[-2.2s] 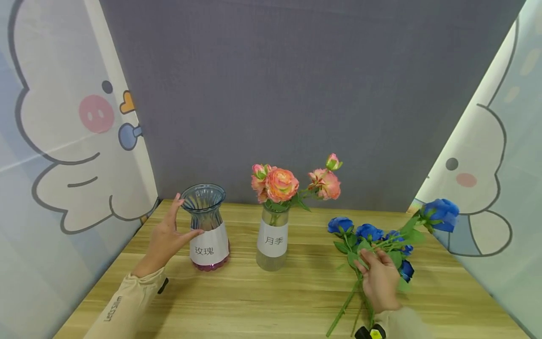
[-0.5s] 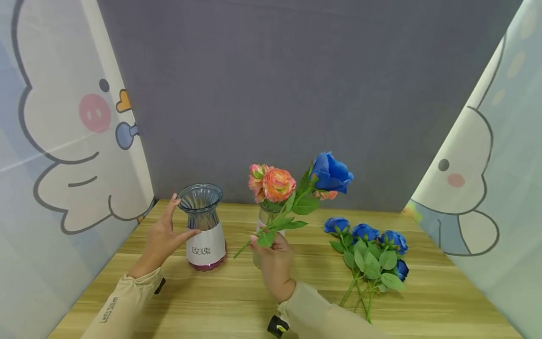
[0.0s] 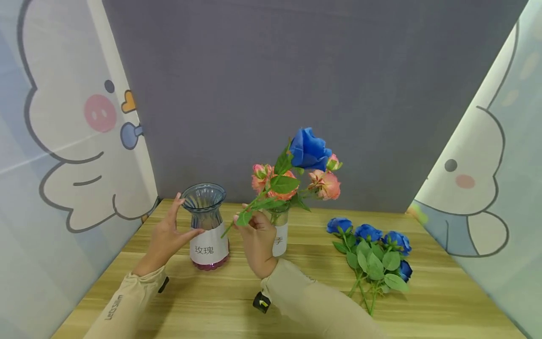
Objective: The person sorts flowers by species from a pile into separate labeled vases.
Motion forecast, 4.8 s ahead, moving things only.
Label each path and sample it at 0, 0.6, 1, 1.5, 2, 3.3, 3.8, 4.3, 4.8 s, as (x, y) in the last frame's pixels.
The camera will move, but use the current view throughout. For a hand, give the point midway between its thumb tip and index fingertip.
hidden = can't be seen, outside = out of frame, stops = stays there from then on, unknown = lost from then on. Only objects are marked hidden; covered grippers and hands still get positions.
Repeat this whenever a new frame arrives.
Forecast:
blue rose with leafy stem: (286, 169) (284, 134) (260, 123) (239, 126) (217, 129) (187, 195) stops
right hand: (235, 215) (229, 181) (218, 169) (208, 178) (204, 183) (225, 211) (255, 262) (308, 253) (341, 227)

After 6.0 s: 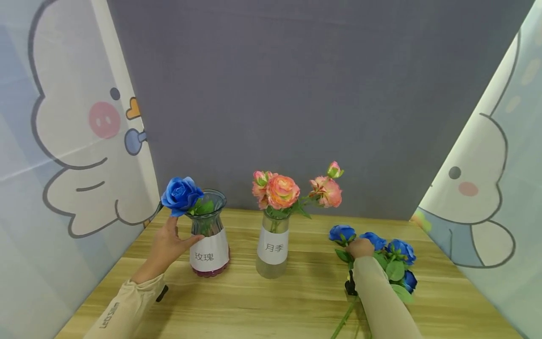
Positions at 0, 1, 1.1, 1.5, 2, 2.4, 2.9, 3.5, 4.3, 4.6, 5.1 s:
blue rose with leafy stem: (346, 244) (330, 246) (329, 245) (332, 236) (352, 227) (363, 217) (383, 214) (383, 214) (401, 212) (396, 212) (387, 212)
right hand: (352, 256) (339, 253) (339, 252) (344, 240) (358, 218) (378, 207) (395, 208) (394, 215) (415, 212) (408, 213) (401, 213)

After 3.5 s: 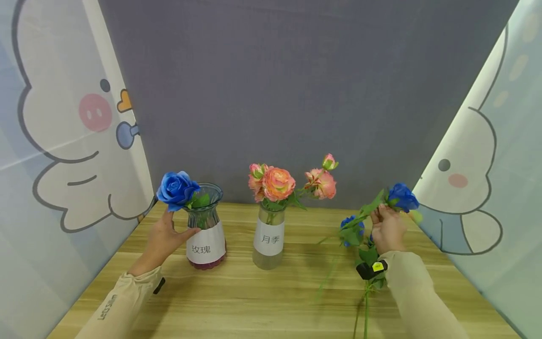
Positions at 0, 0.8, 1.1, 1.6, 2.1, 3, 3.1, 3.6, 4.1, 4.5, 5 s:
blue rose with leafy stem: (379, 203) (396, 201) (390, 200) (382, 199) (373, 197) (360, 177) (354, 175) (323, 170) (292, 155) (289, 133) (272, 131)
right hand: (387, 207) (407, 204) (401, 205) (393, 204) (385, 203) (366, 176) (360, 175) (329, 173) (293, 153) (291, 134) (270, 130)

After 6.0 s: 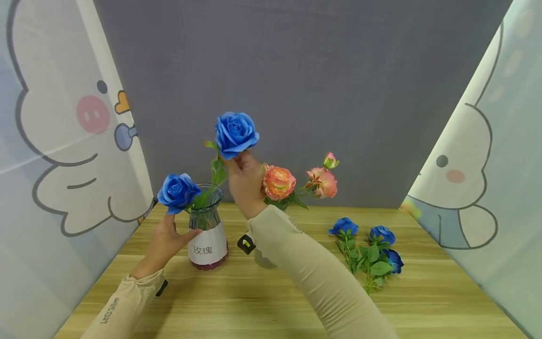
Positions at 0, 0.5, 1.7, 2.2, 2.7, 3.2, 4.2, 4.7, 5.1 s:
blue rose with leafy stem: (225, 157) (216, 173) hidden (220, 183) stops
right hand: (220, 153) (211, 174) unknown

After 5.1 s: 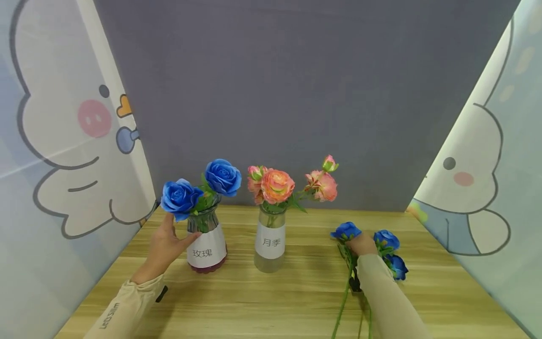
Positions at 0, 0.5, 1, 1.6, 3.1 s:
blue rose with leafy stem: (348, 245) (348, 246) (348, 239) (358, 233) (312, 219)
right hand: (352, 252) (354, 255) (354, 236) (368, 228) (320, 223)

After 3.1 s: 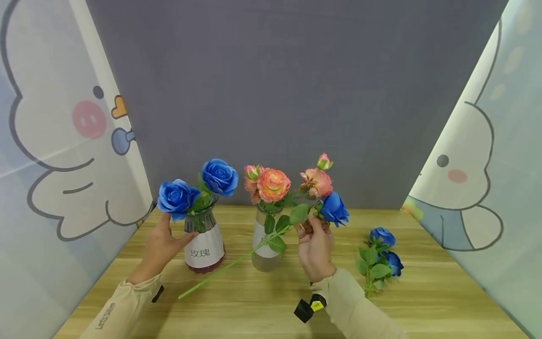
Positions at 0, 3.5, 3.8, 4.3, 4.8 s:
blue rose with leafy stem: (307, 217) (218, 187) (215, 188) (216, 192) (217, 195)
right hand: (316, 221) (216, 183) (214, 189) unknown

